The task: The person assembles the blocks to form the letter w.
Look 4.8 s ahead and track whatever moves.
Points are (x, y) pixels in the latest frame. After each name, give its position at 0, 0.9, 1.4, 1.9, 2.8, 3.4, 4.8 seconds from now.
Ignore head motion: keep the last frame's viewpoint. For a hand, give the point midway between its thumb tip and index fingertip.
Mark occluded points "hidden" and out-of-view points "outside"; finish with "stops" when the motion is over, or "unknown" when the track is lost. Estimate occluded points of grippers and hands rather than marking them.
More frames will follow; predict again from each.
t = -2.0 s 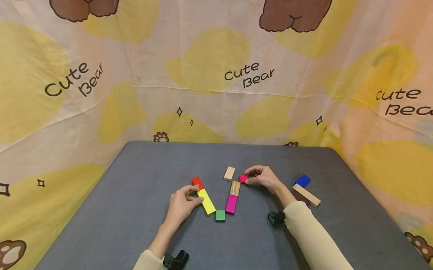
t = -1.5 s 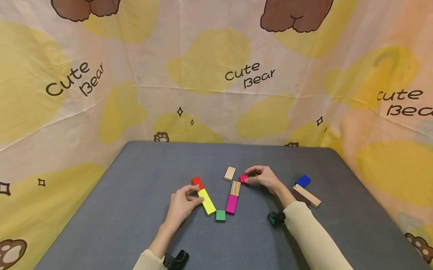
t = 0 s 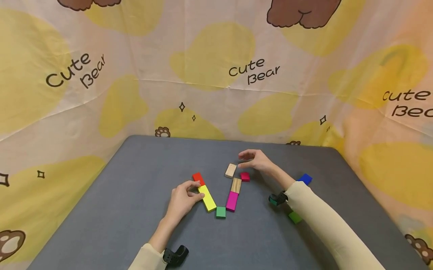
right hand: (236, 162) (230, 168) (228, 169) stops

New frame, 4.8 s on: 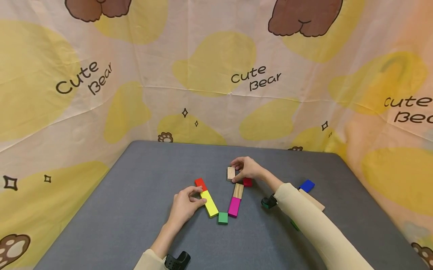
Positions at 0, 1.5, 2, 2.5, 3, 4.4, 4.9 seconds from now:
short pale wooden block: (231, 173) (259, 192) stops
right hand: (229, 173) (258, 190) (258, 189) (258, 189) (258, 189) (278, 186) (300, 193)

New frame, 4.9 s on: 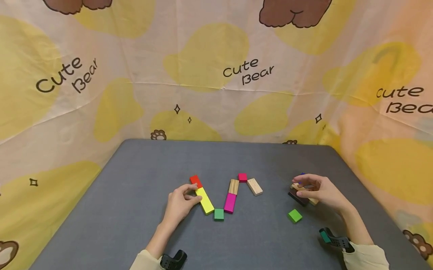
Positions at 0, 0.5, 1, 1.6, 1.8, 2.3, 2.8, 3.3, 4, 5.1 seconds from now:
dark brown block: (298, 197) (297, 197) (294, 199) (292, 200) (291, 201) (291, 200) (291, 200) (290, 194) (271, 204) (269, 204)
right hand: (294, 187) (298, 193) (295, 196) (291, 201) (290, 201) (290, 201) (291, 201) (289, 196) (270, 204) (269, 201)

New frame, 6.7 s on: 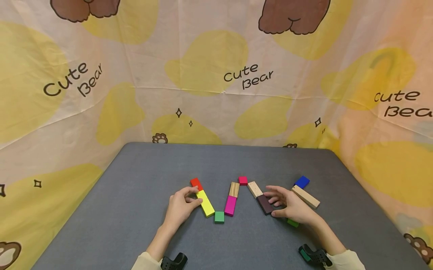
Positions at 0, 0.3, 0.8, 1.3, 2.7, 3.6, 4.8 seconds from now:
right hand: (266, 201) (266, 201) (266, 203) (265, 204) (289, 210) (291, 216) (287, 215)

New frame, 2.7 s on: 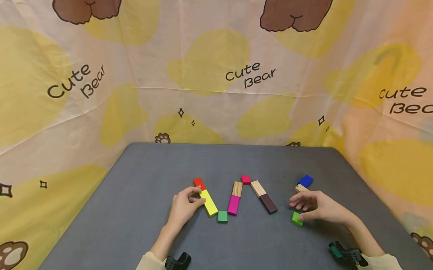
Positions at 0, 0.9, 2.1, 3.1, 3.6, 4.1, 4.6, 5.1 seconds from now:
lime green cube: (297, 219) (298, 219) (292, 216) (288, 215) (285, 215) stops
right hand: (292, 209) (295, 215) (291, 214) (288, 214) (286, 214) stops

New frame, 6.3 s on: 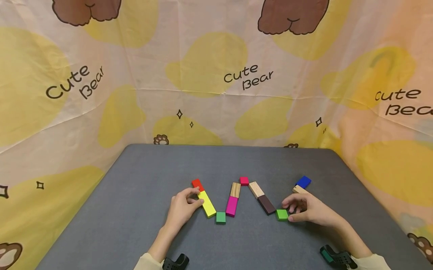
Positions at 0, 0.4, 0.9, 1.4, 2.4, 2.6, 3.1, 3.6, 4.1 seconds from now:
long pale wooden block: (301, 191) (301, 191) (301, 191) (306, 197) (305, 198) (305, 199) (299, 200) stops
right hand: (284, 212) (290, 205) (301, 195) (305, 193) (305, 195) (305, 197) (302, 199) stops

